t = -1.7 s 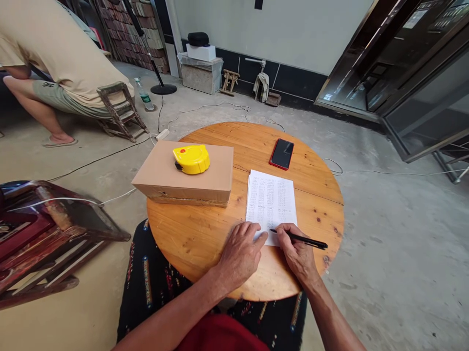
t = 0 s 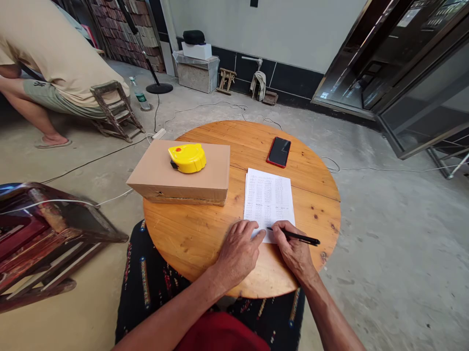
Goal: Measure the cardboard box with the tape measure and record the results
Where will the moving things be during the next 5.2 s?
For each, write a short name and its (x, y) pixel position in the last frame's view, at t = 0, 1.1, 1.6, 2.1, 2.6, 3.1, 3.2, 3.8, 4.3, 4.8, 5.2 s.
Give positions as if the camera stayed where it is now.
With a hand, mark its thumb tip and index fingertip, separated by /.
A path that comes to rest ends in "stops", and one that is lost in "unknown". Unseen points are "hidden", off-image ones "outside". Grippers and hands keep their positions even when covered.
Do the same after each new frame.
black pen: (294, 235) (301, 239) (302, 238) (302, 237) (303, 237) (300, 236) (301, 236) (299, 236) stops
left hand: (251, 244)/(267, 233) (259, 247)/(263, 238) (259, 246)/(261, 237) (264, 246)/(261, 239) (256, 244)/(267, 233) stops
right hand: (276, 227)/(274, 233) (279, 229)/(279, 223) unknown

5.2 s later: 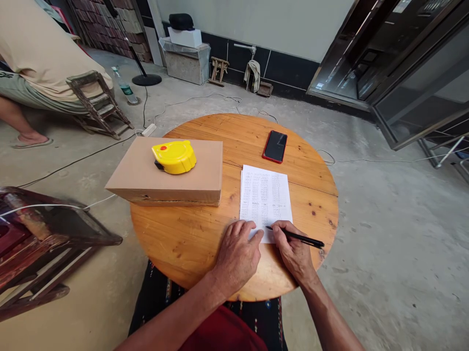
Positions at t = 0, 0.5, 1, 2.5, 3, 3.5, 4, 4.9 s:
right hand: (275, 227)/(272, 232) (275, 228)/(272, 232) (274, 227)/(271, 231) (278, 228)/(274, 233) (278, 227)/(275, 233) (280, 227)/(277, 233) (278, 227)/(275, 232) (285, 219)/(278, 207)

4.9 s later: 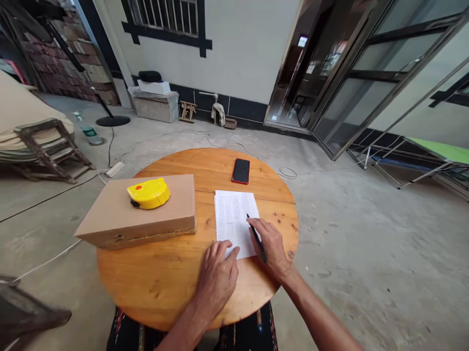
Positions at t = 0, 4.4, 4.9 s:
black pen: (256, 238) (253, 225) (252, 222)
left hand: (229, 261)/(239, 249) (72, 335)/(75, 329) (175, 293)/(190, 283)

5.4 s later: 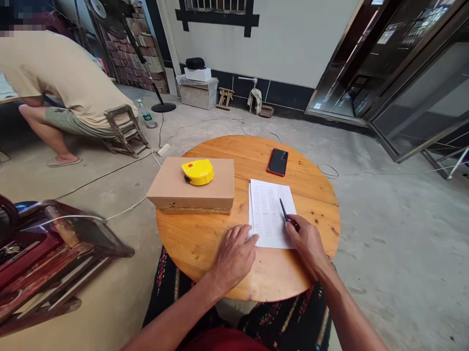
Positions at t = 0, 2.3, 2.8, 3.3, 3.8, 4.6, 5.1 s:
black pen: (286, 215) hidden hidden hidden (289, 205) (295, 205) (294, 206)
left hand: (252, 247)/(259, 238) (261, 239)/(254, 238) (260, 240)/(254, 237) (260, 241)/(256, 238) (256, 240)/(260, 235) stops

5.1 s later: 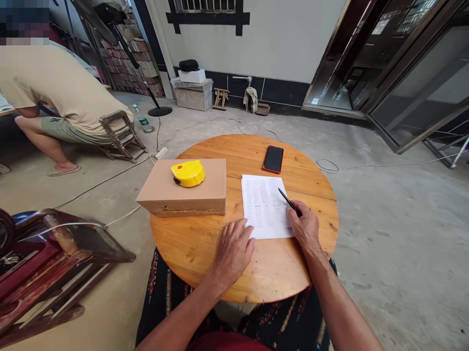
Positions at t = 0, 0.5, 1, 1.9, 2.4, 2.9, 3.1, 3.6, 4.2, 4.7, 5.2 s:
black pen: (290, 203) (289, 203) (287, 204) (284, 207) (285, 205) (287, 205) (284, 205) (282, 206) (282, 205) (281, 205) (285, 204)
left hand: (249, 238)/(254, 231) (248, 238)/(254, 234) (248, 238)/(254, 233) (269, 243)/(276, 233) (262, 248)/(267, 240) (261, 247)/(268, 239) (255, 245)/(265, 239) (257, 245)/(265, 239) (258, 244)/(267, 231) (256, 245)/(266, 234) (257, 246)/(266, 236)

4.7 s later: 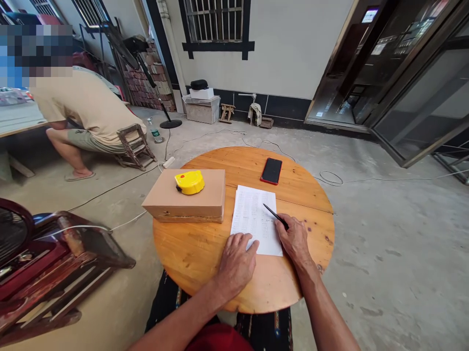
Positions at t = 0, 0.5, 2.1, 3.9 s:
right hand: (279, 221)/(276, 217) (280, 219)/(277, 215) (289, 217)/(287, 213) unknown

